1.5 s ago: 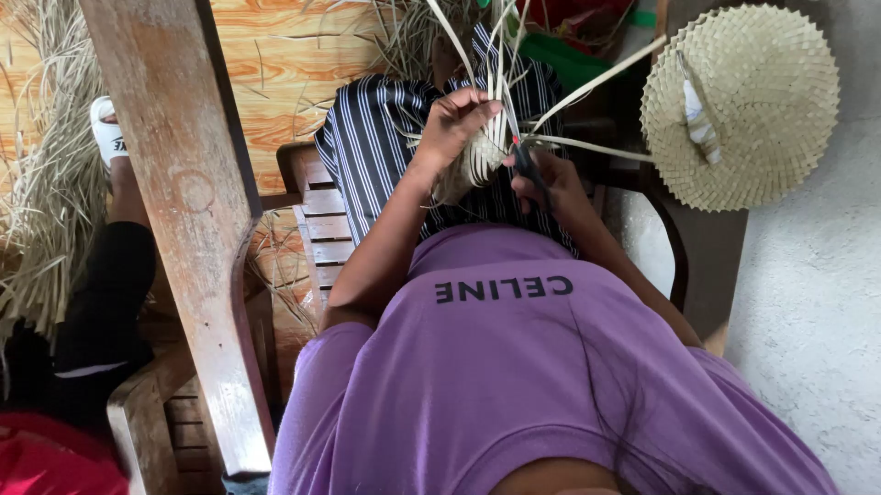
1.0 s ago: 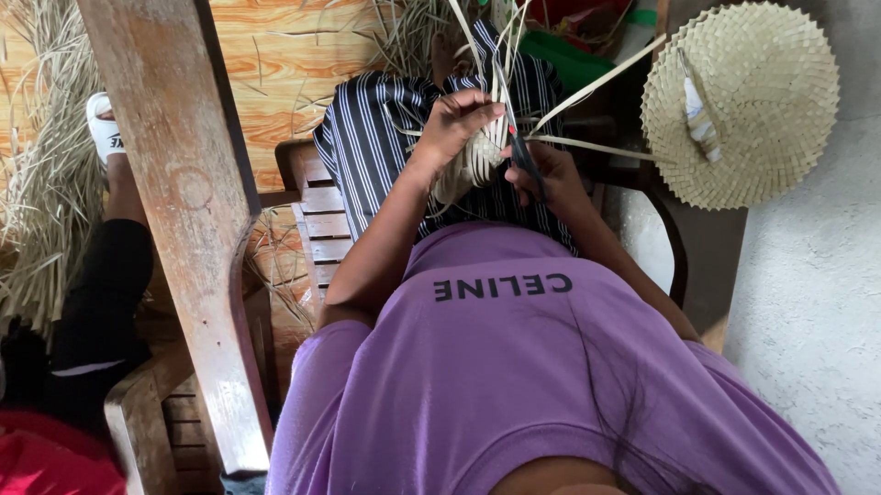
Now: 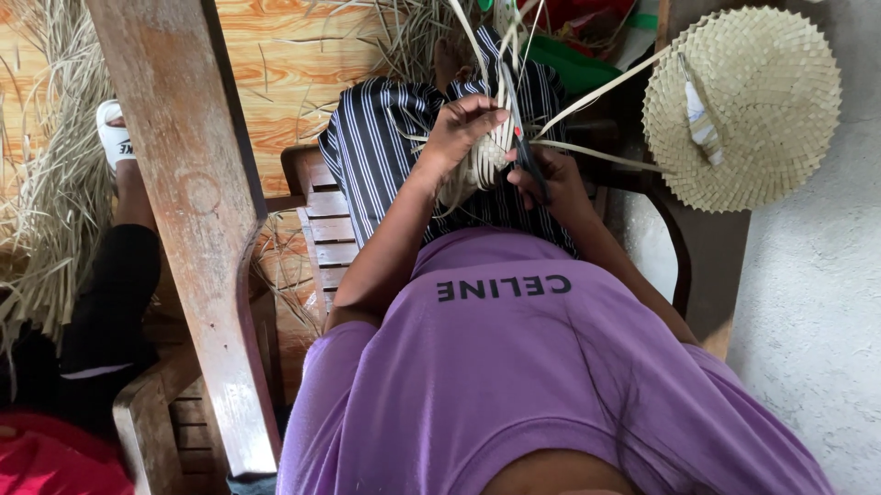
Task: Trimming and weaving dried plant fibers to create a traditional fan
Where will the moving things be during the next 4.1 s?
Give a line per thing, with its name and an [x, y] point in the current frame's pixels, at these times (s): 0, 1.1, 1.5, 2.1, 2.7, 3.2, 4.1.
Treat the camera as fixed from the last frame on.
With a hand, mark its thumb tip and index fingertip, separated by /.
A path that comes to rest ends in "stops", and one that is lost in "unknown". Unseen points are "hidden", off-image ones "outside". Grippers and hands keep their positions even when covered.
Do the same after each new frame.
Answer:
right hand: [509, 175]/[511, 161] [512, 186]/[511, 180] [510, 180]/[510, 167] [508, 180]/[509, 164] [512, 172]/[515, 159] [509, 186]/[512, 170] [510, 175]/[514, 161]

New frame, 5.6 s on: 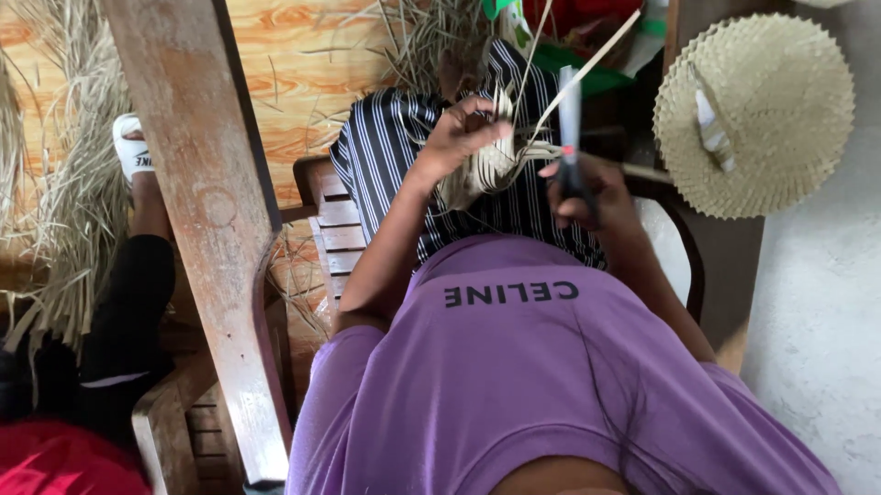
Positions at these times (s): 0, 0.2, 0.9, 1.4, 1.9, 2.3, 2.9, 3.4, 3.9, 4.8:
partly woven straw piece: [489, 165] [483, 163] [470, 159] [471, 171] [480, 181] [489, 191] [493, 178] [493, 176] [487, 181] [489, 184]
black and red scissors: [569, 155] [583, 177] [518, 120] [512, 137] [520, 136] [555, 163] [538, 122] [536, 107] [530, 120] [520, 154]
left hand: [505, 131]/[497, 118] [508, 134]/[493, 136] [447, 117]/[429, 86] [474, 137]/[458, 74] [488, 144]/[486, 136] [496, 152]/[501, 158] [503, 135]/[498, 141] [506, 135]/[500, 139] [495, 140]/[486, 144] [503, 130]/[501, 141]
right hand: [555, 216]/[547, 179] [575, 230]/[557, 183] [484, 157]/[512, 142] [481, 172]/[503, 131] [489, 173]/[513, 142] [511, 207]/[528, 157] [506, 158]/[525, 123] [508, 143]/[523, 113] [507, 154]/[520, 128] [508, 191]/[513, 170]

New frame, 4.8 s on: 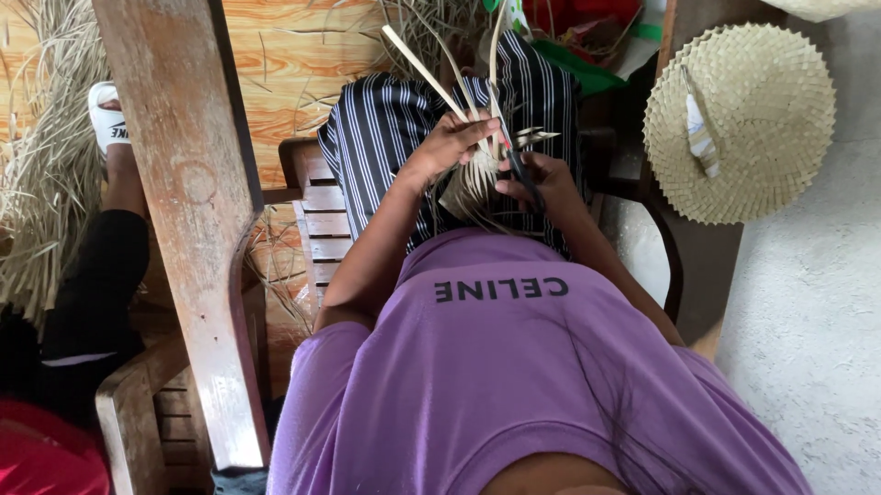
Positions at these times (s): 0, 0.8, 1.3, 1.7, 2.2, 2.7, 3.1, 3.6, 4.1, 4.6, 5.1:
black and red scissors: [511, 151] [515, 151] [519, 151] [519, 151] [519, 151] [533, 143] [519, 157] [514, 148] [524, 150] stops
left hand: [495, 125]/[493, 136] [496, 123]/[495, 132] [504, 122]/[503, 137] [499, 120]/[498, 133] [500, 119]/[501, 130] [491, 121]/[493, 112] [496, 111]/[496, 109] [498, 106]/[497, 113] [506, 111]/[508, 115] [507, 112]/[508, 115] [500, 114]/[503, 109]
right hand: [497, 187]/[503, 167] [503, 186]/[508, 166] [507, 187]/[511, 167] [507, 187]/[513, 167] [507, 187]/[512, 168] [515, 170]/[519, 160] [504, 187]/[509, 177] [501, 179]/[505, 164] [507, 184]/[512, 170] stops

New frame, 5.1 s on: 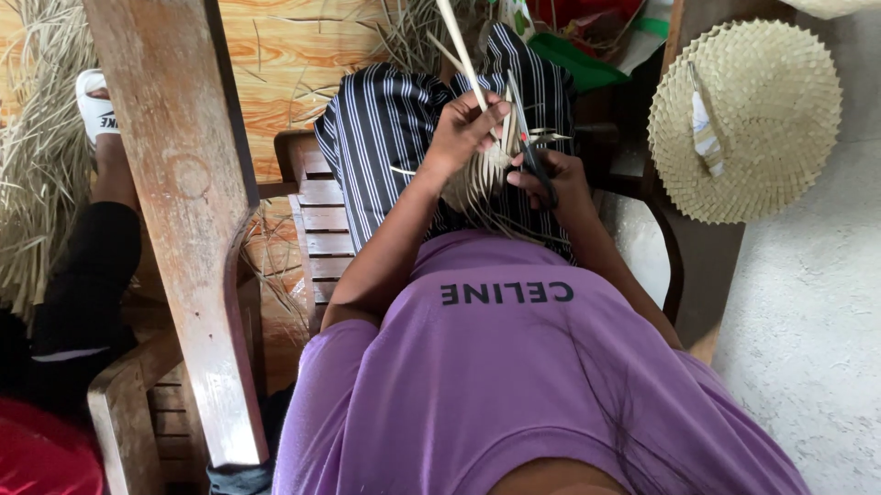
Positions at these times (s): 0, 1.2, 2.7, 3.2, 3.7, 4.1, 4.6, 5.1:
partly woven straw piece: [480, 177] [494, 180] [510, 168] [508, 170] [508, 170] [511, 169] [548, 147] [461, 170]
black and red scissors: [526, 144] [533, 152] [541, 152] [538, 152] [537, 151] [539, 149] [580, 153] [768, 93]
left hand: [501, 112]/[505, 107] [521, 113]/[523, 115] [529, 103]/[530, 114] [531, 103]/[529, 113] [526, 102]/[531, 113] [527, 109]/[531, 108] [500, 138]/[491, 121] [442, 150]/[442, 140]
right hand: [511, 177]/[517, 165] [512, 184]/[517, 171] [520, 180]/[527, 169] [518, 181]/[526, 168] [517, 180]/[525, 169] [516, 184]/[525, 170] [571, 197]/[579, 166] [781, 140]/[783, 96]

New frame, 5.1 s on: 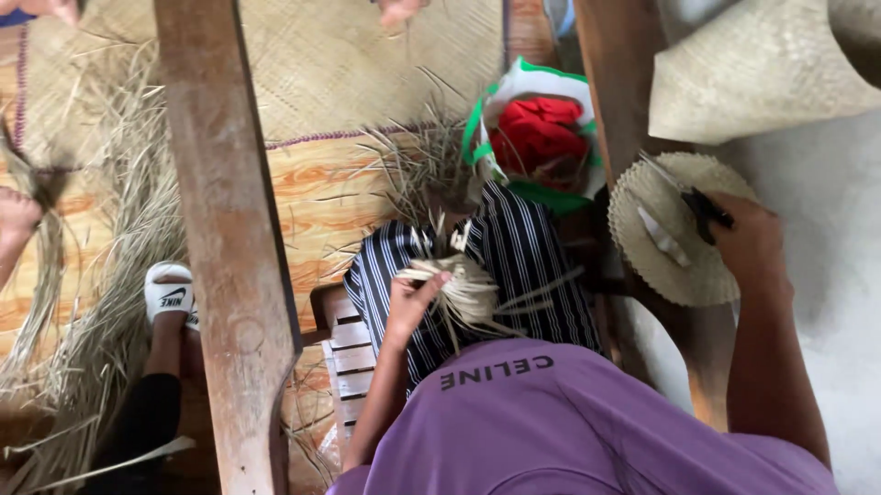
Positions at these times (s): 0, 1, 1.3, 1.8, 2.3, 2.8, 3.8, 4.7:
partly woven straw piece: [461, 287] [676, 254] [676, 254] [676, 254] [676, 254] [451, 330] [462, 270] [446, 290]
left hand: [449, 278]/[447, 271] [618, 253]/[603, 199] [642, 249]/[623, 190] [610, 229]/[602, 205] [473, 212]/[476, 198] [369, 276]/[381, 267] [460, 312]/[402, 303] [393, 320]/[354, 275]
right hand: [718, 227]/[703, 196] [789, 242]/[798, 225] [758, 233]/[775, 216] [746, 231]/[766, 216] [695, 287]/[703, 294] [493, 376]/[494, 345] [464, 269]/[484, 240] [456, 296]/[463, 244]

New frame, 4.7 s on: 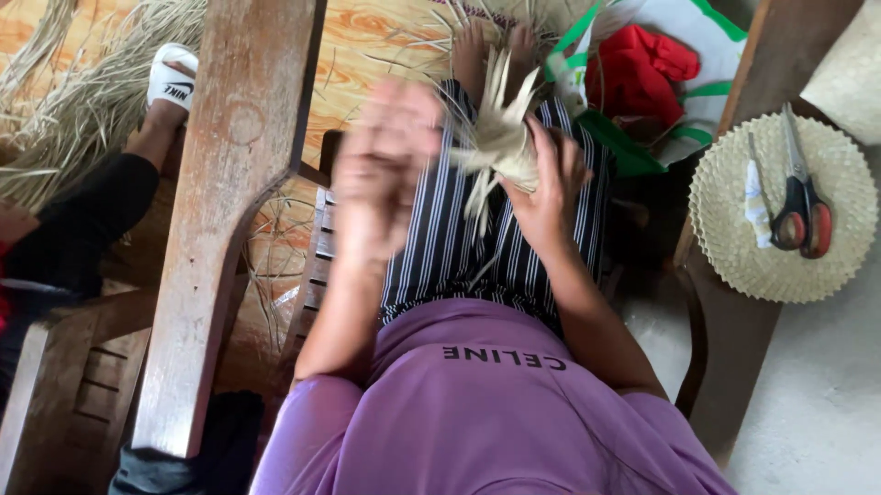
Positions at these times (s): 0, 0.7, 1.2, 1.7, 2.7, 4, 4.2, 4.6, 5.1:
partly woven straw piece: [502, 144] [502, 201] [536, 150] [547, 146] [496, 162] [528, 111] [501, 94] [483, 103] [468, 107]
small knife with white wrapped handle: [756, 198] [756, 198] [756, 198] [756, 198] [756, 198] [756, 172] [761, 169] [670, 170] [533, 171]
left hand: [417, 164]/[397, 82] [481, 163]/[491, 137] [490, 153]/[454, 84] [509, 155]/[492, 158] [434, 223]/[449, 180] [450, 138]/[434, 174] [453, 132]/[470, 141] [443, 150]/[439, 182] [425, 133]/[444, 139]
right hand: [495, 178]/[531, 123] [494, 196]/[511, 141] [516, 187]/[550, 125] [516, 179]/[562, 114] [503, 198]/[504, 133] [758, 186]/[763, 176] [767, 179]/[767, 170] [478, 170]/[458, 129] [533, 152]/[524, 105]

